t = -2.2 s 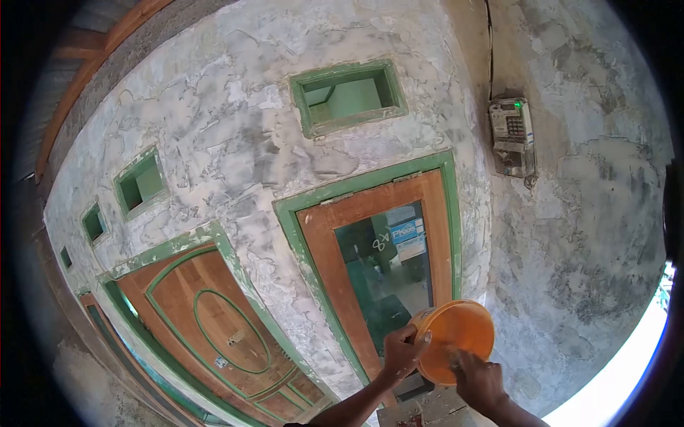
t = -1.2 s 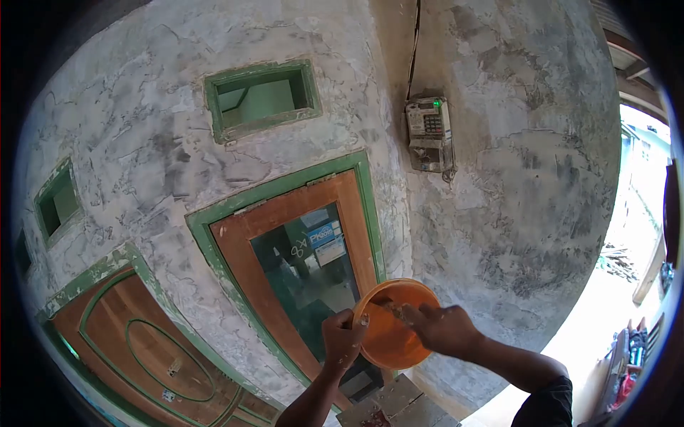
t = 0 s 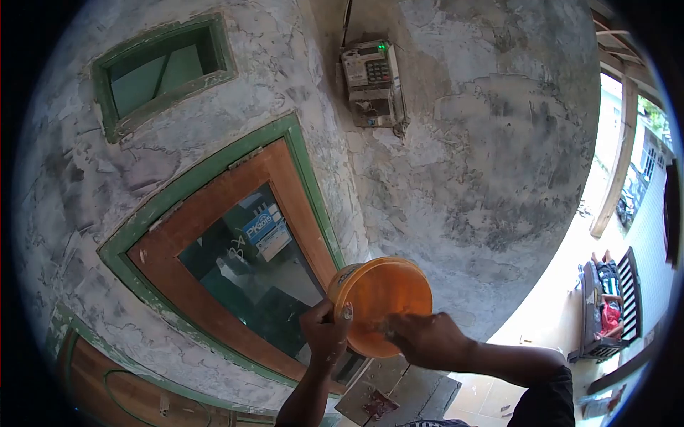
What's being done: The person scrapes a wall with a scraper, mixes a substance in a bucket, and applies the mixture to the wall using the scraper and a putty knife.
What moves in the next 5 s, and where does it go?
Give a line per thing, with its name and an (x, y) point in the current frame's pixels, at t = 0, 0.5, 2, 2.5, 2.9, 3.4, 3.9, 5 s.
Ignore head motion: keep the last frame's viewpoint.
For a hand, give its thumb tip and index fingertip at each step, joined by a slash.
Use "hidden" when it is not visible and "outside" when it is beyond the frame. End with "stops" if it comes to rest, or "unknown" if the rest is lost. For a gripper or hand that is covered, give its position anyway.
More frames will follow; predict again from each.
orange plastic bucket: (381, 306) (384, 295) (412, 367) stops
metal putty knife with crusted handle: (389, 326) (397, 308) (422, 365) (417, 370) (422, 367) (433, 372) (434, 375) (439, 373)
flat red plastic scraper: (378, 407) (378, 407) (378, 407) (379, 402) (379, 401) (380, 402) (381, 403) (410, 378)
left hand: (349, 304)/(340, 320) (355, 296)/(341, 314) (388, 373)/(388, 381) (383, 411)/(364, 404) (382, 411)/(360, 402) (380, 412)/(361, 404) (377, 412)/(354, 402) (400, 386)/(402, 379)
right hand: (393, 340)/(389, 319) (403, 322)/(401, 302) (428, 366)/(429, 362) (420, 373)/(416, 370) (431, 363)/(423, 362) (458, 368)/(452, 370) (455, 379)/(451, 380) (445, 378)/(438, 382)

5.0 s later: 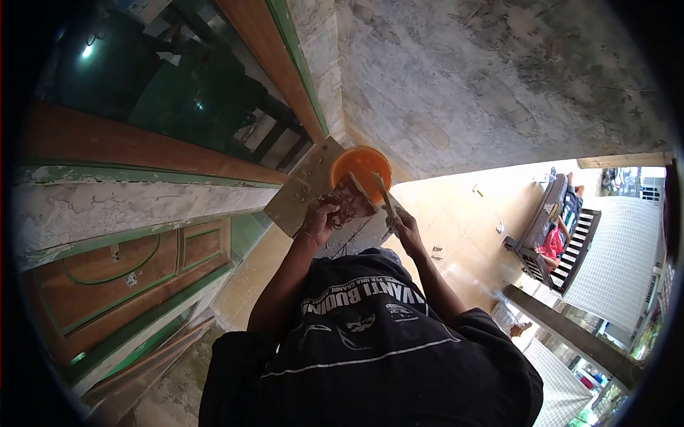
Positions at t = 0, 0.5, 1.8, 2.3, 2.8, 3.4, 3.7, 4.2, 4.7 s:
metal putty knife with crusted handle: (388, 202) (390, 199) (379, 214) (390, 201) (370, 209) (364, 223) (349, 219) (350, 224) (365, 191)
flat red plastic scraper: (349, 200) (341, 195) (285, 179) (318, 207) (283, 224) (255, 203) (261, 215) (265, 222) (280, 231)
left hand: (335, 206)/(341, 194) (324, 185)/(330, 174) (281, 187)/(273, 162) (305, 213)/(309, 193) (268, 207)/(273, 190) (245, 198)/(245, 174) (267, 217)/(267, 197) (276, 233)/(283, 218) (270, 211)/(275, 197)
right hand: (393, 212)/(383, 212) (403, 215)/(405, 196) (402, 225)/(391, 241) (412, 212)/(393, 229) (391, 227)/(395, 208) (390, 241)/(378, 240) (377, 231)/(365, 241) (378, 237)/(371, 244) (378, 230)/(376, 206)

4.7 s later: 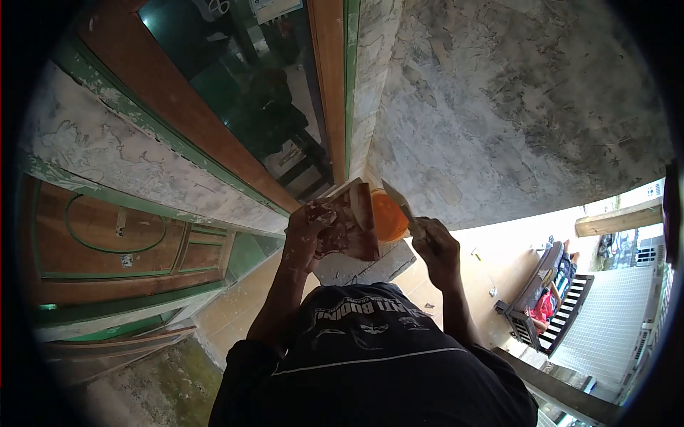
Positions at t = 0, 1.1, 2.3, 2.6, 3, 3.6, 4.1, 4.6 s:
metal putty knife with crusted handle: (406, 211) (389, 233) (385, 213) (380, 230) (365, 242) (385, 210) (386, 227) (382, 238)
flat red plastic scraper: (346, 222) (346, 213) (342, 213) (332, 214) (318, 201) (337, 234) (318, 237) (328, 219)
left hand: (328, 213)/(332, 203) (340, 223)/(344, 204) (319, 215)/(321, 200) (318, 213)/(321, 198) (308, 208)/(310, 192) (321, 226)/(326, 211) (294, 220)/(315, 207) (313, 226)/(319, 209)
right hand: (411, 244)/(412, 225) (409, 247)/(396, 241) (401, 231)/(388, 231) (399, 241)/(389, 245) (386, 254)/(374, 252) (398, 228)/(388, 229) (403, 238)/(402, 232) (399, 254)/(387, 247)

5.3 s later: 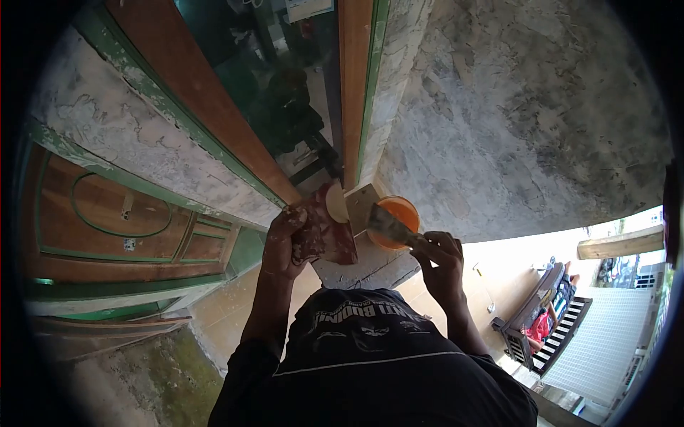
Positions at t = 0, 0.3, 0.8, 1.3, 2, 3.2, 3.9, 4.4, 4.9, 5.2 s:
metal putty knife with crusted handle: (404, 234) (389, 251) (417, 239) (408, 237) (407, 234) (400, 236) (404, 248) (405, 240) (391, 258) (414, 243)
flat red plastic scraper: (326, 225) (330, 213) (345, 231) (332, 220) (355, 241) (360, 248) (345, 242) (355, 254) (336, 217) (357, 244)
left hand: (306, 211)/(320, 198) (320, 223)/(326, 203) (334, 237)/(341, 225) (307, 212)/(319, 201) (338, 228)/(344, 217) (339, 227)/(348, 213) (348, 246)/(356, 229) (339, 229)/(349, 222) (319, 218)/(326, 198) (345, 244)/(351, 235)
right hand: (417, 251)/(416, 241) (410, 270)/(397, 258) (433, 257)/(419, 247) (418, 261)/(414, 247) (413, 258)/(410, 249) (412, 255)/(415, 242) (427, 261)/(414, 268) (412, 257)/(413, 246) (410, 274)/(403, 277) (429, 261)/(416, 264)

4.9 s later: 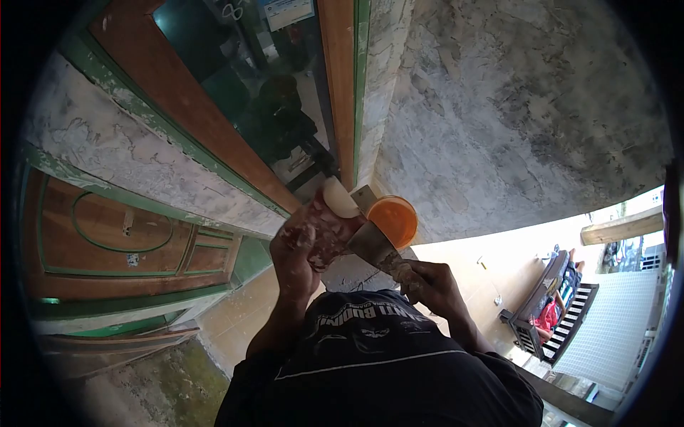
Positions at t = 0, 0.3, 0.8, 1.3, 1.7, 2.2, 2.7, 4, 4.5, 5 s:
metal putty knife with crusted handle: (387, 259) (409, 243) (396, 242) (404, 231) (391, 244) (394, 235) (389, 251) (402, 240) (394, 235) (407, 242)
flat red plastic scraper: (328, 222) (352, 248) (343, 245) (358, 248) (345, 228) (347, 253) (331, 222) (366, 251) (354, 228) (332, 204)
left hand: (311, 224)/(317, 204) (340, 248)/(346, 238) (340, 240)/(340, 225) (339, 245)/(338, 229) (334, 236)/(335, 220) (330, 231)/(342, 224) (321, 230)/(325, 209) (344, 232)/(355, 223) (323, 215)/(330, 202) (312, 196)/(332, 189)
right hand: (407, 274)/(400, 277) (424, 260)/(412, 264) (411, 255)/(402, 263) (420, 250)/(409, 256) (408, 257)/(399, 262) (406, 245)/(409, 237) (408, 264)/(400, 261) (388, 244)/(393, 228) (404, 251)/(392, 256) (422, 246)/(414, 257)

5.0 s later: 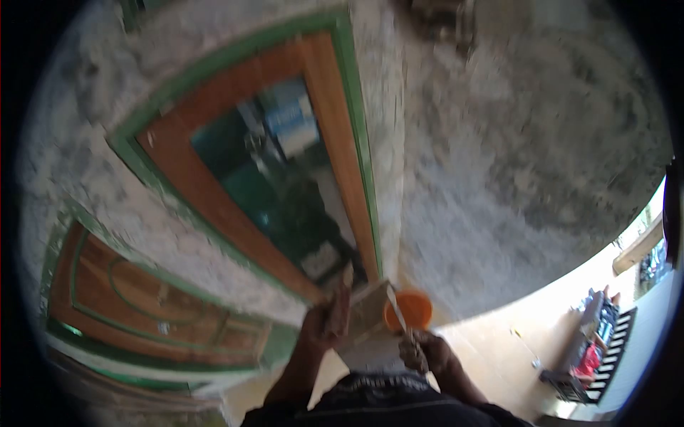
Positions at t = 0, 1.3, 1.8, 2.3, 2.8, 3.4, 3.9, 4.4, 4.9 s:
metal putty knife with crusted handle: (405, 329) (446, 301) (449, 300) (453, 299) (450, 298) (452, 306) (449, 316) (455, 322) (464, 326)
flat red plastic scraper: (341, 302) outside outside outside outside outside outside outside outside
left hand: (325, 295)/(341, 290) outside outside outside outside outside outside outside outside
right hand: (419, 331)/(412, 341) (452, 306)/(437, 296) (455, 302)/(441, 296) (461, 302)/(445, 293) (459, 300)/(442, 293) (461, 311)/(446, 302) (459, 322)/(441, 312) (463, 328)/(446, 320) (473, 334)/(452, 323)

